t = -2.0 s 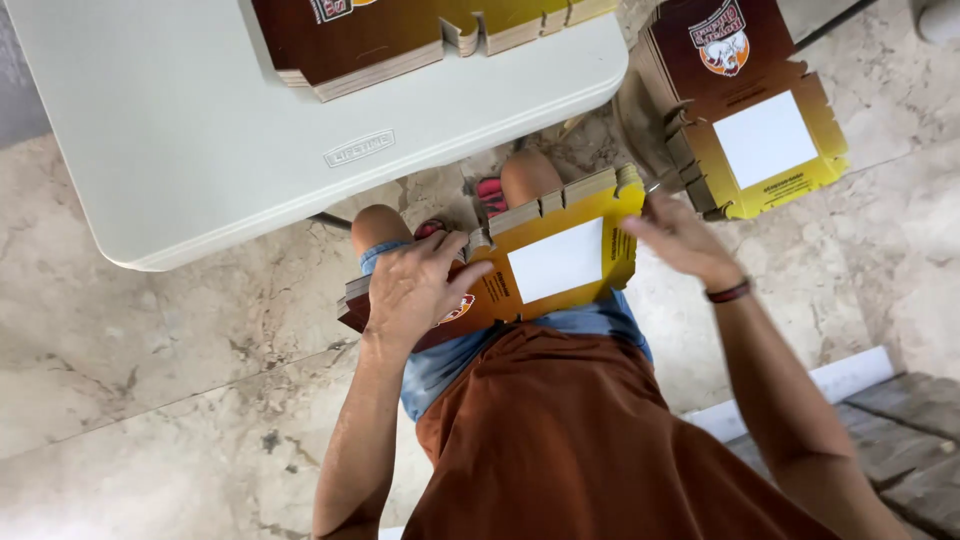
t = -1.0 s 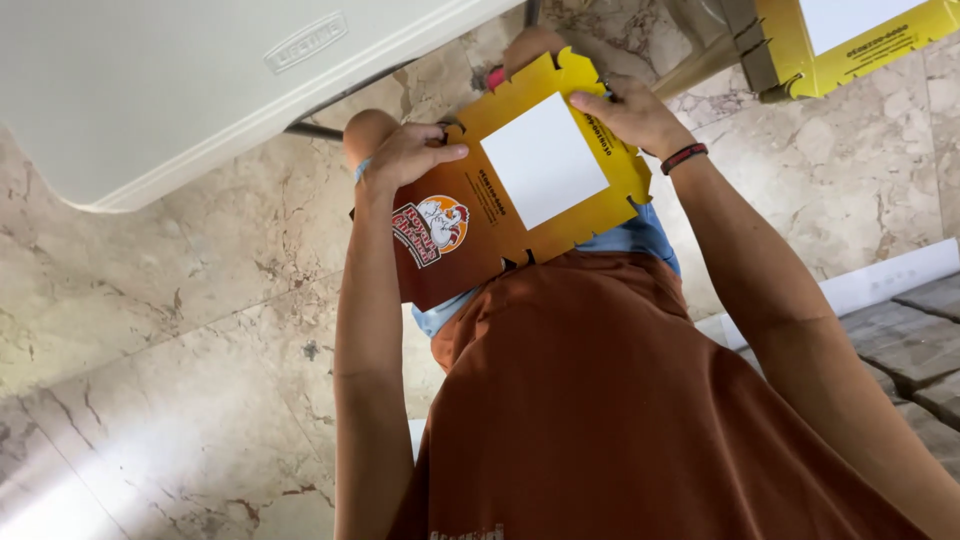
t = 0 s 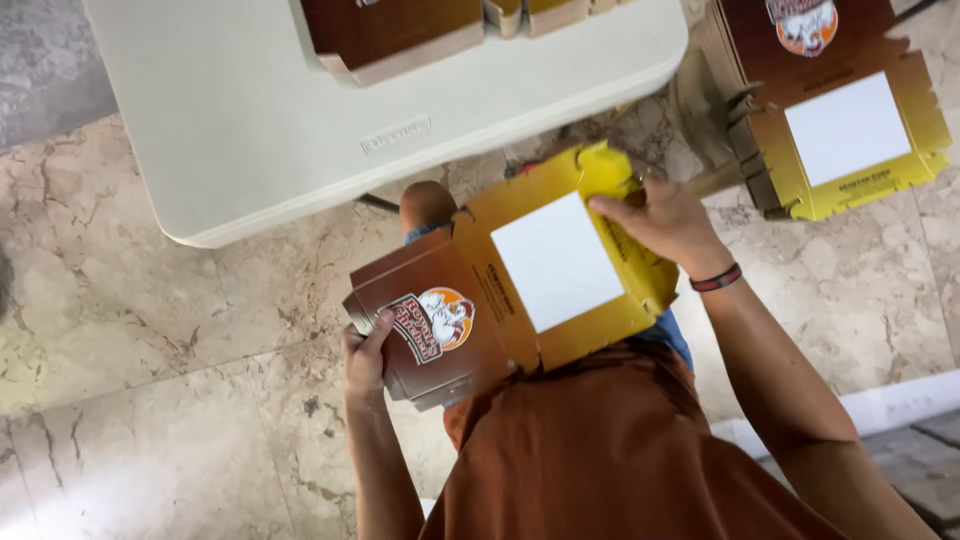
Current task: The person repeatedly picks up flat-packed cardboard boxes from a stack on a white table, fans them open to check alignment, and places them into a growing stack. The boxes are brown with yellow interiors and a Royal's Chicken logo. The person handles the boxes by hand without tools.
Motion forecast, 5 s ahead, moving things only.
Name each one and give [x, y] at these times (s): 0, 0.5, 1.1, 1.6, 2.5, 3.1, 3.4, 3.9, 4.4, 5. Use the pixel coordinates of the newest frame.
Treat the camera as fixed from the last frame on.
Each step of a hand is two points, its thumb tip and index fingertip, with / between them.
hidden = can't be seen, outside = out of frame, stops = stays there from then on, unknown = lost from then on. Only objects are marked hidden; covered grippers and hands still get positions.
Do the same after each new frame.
bundle of flat brown and yellow chicken boxes: [502, 285] [494, 287] [479, 310] [469, 328] [492, 308] [493, 325] [495, 329] [486, 326] stops
left hand: [395, 308]/[391, 318] [406, 297]/[437, 299] [366, 336]/[379, 320] [419, 217]/[430, 249] [377, 262]/[414, 289] [362, 287]/[404, 310] [364, 296]/[406, 319] [368, 295]/[405, 314] stops
right hand: [574, 198]/[626, 175] [489, 179]/[527, 197] [494, 242]/[528, 219] [426, 270]/[486, 251] [564, 292]/[560, 269] [552, 305]/[545, 307] [559, 308]/[544, 308] [549, 335]/[513, 287] [549, 318]/[521, 278] [533, 336]/[500, 286]

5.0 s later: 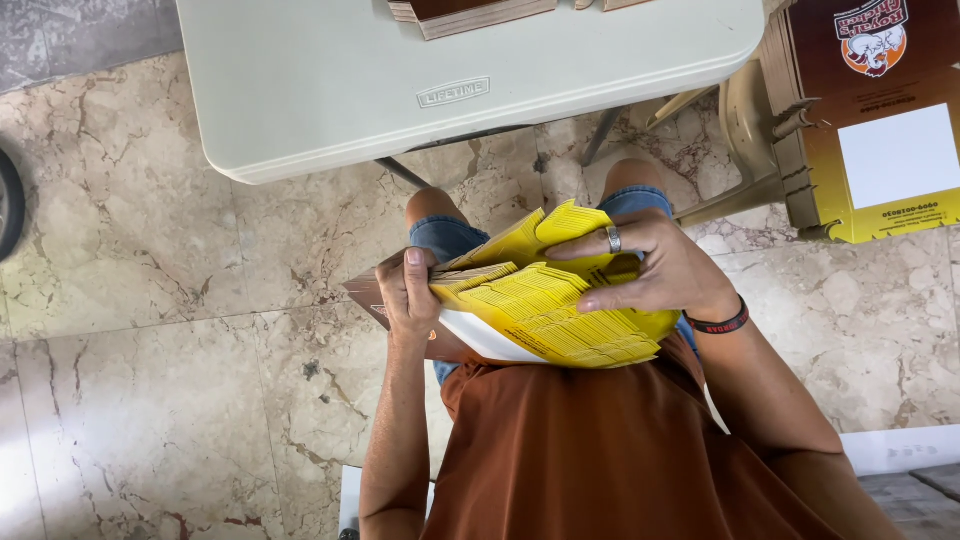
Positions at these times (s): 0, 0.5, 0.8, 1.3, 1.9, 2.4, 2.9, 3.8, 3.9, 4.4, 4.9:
bundle of flat brown and yellow chicken boxes: [518, 300] [518, 297] [515, 298] [514, 294] [504, 295] [490, 305] [495, 301] [494, 304] [494, 305] [490, 306] [488, 310]
left hand: [408, 251]/[439, 283] [409, 254]/[439, 280] [410, 249]/[440, 281] [410, 249]/[439, 280] [419, 247]/[439, 281] [424, 247]/[439, 285] [423, 246]/[429, 289] [427, 246]/[438, 284] stops
right hand: [571, 308]/[547, 254] [582, 295]/[561, 255] [585, 260]/[559, 233] [568, 299]/[550, 244] [564, 243]/[534, 240] [554, 300]/[535, 241] [555, 280]/[539, 239] [550, 293]/[533, 245] [550, 291]/[533, 246] [551, 251]/[525, 246] [542, 297]/[527, 251]

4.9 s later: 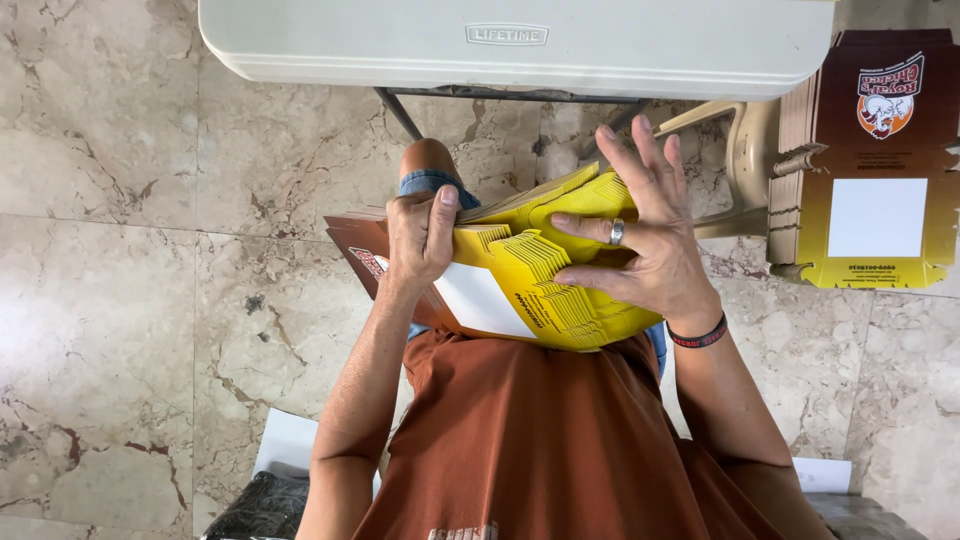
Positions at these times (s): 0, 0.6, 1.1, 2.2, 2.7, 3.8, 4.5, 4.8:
bundle of flat brown and yellow chicken boxes: [495, 273] [493, 272] [493, 272] [527, 264] [514, 261] [495, 253] [540, 258] [611, 55]
single flat brown and yellow chicken box: hidden hidden hidden [506, 259] [514, 260] [897, 151] [930, 147] [930, 147]
left hand: [448, 191]/[441, 240] [453, 189]/[443, 236] [452, 188]/[446, 236] [556, 140]/[530, 167] [603, 160]/[564, 180] [388, 201]/[382, 199] [425, 234]/[420, 208] [333, 84]/[280, 31]
right hand: [557, 271]/[555, 219] [558, 239]/[539, 234] [536, 273]/[536, 230] [589, 219]/[611, 163] [597, 241]/[605, 217] [897, 247]/[871, 285] [684, 255]/[684, 264] [910, 89]/outside

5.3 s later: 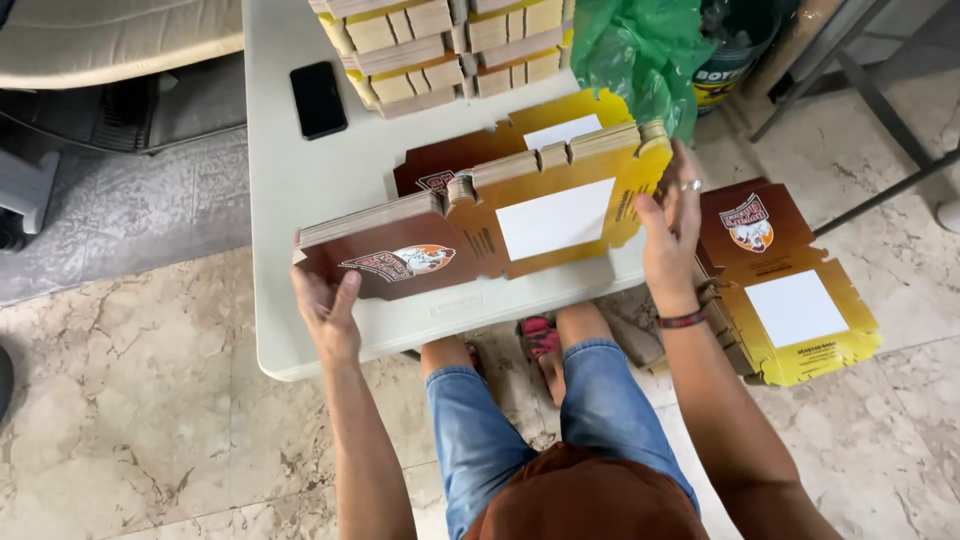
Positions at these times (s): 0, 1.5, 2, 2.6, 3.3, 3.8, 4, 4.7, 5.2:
bundle of flat brown and yellow chicken boxes: [483, 228] [521, 177] [522, 173] [521, 173] [524, 182] [530, 181] [521, 173] stops
left hand: [358, 260]/[301, 223] [415, 221]/[393, 206] [460, 272]/[416, 247] [448, 271]/[417, 264] [606, 79]/[575, 89] [623, 81]/[595, 73] [615, 85]/[593, 50] [421, 302]/[421, 287] [409, 285]/[415, 274]
right hand: [638, 179]/[674, 132] [649, 144]/[650, 139] [653, 225]/[681, 224] [660, 215]/[683, 211] [650, 244]/[637, 237] [645, 231]/[645, 236] [699, 257]/[696, 244] [805, 358]/[816, 370] [861, 381]/[889, 409]

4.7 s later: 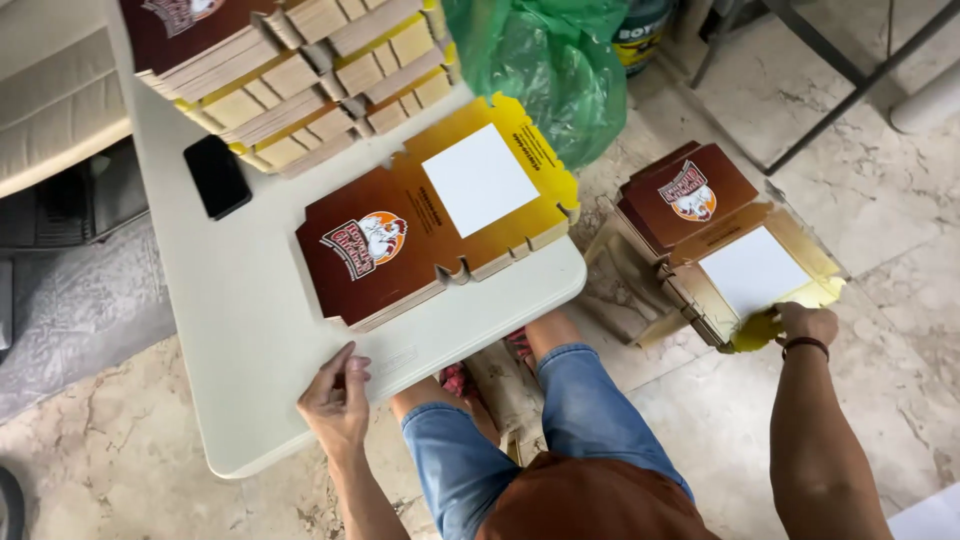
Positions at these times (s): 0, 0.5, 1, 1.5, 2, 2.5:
bundle of flat brown and yellow chicken boxes: [723, 243] [721, 227] [725, 223] [725, 223] [803, 253] [812, 317]
left hand: [352, 362]/[351, 345] [334, 349]/[343, 332] [333, 354]/[344, 336] [334, 357]/[345, 341] [644, 353]/[697, 346] [738, 382]/[677, 289]
right hand: [773, 306]/[786, 316] [828, 321]/[862, 342] [773, 270]/[812, 291] [805, 260]/[805, 268] [874, 337]/[875, 348] [740, 492]/[716, 455]

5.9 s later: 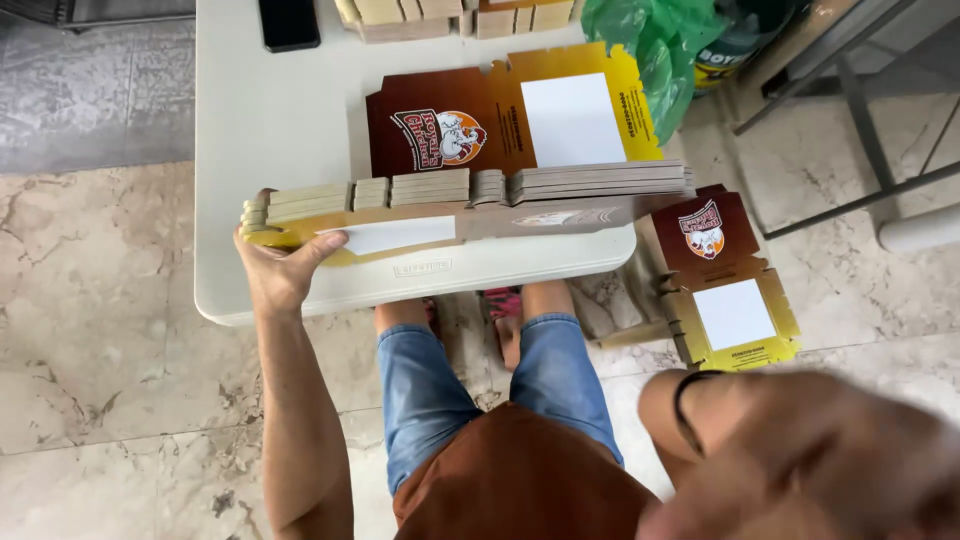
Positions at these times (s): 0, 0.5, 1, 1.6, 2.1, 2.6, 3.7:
bundle of flat brown and yellow chicken boxes: [473, 207] [486, 191] [502, 188] [470, 406] [462, 390] [441, 389] [432, 432]
left hand: [358, 230]/[307, 193] [360, 213]/[324, 181] [367, 202]/[345, 181] [385, 387]/[344, 387] [375, 381]/[382, 361] [354, 397]/[359, 377] [462, 340]/[436, 376]
right hand: [953, 328]/[894, 350] [675, 179]/[690, 127] [650, 179]/[665, 138] [559, 376]/[576, 347] [482, 320]/[511, 311] [470, 317]/[514, 318] [470, 386]/[521, 364]

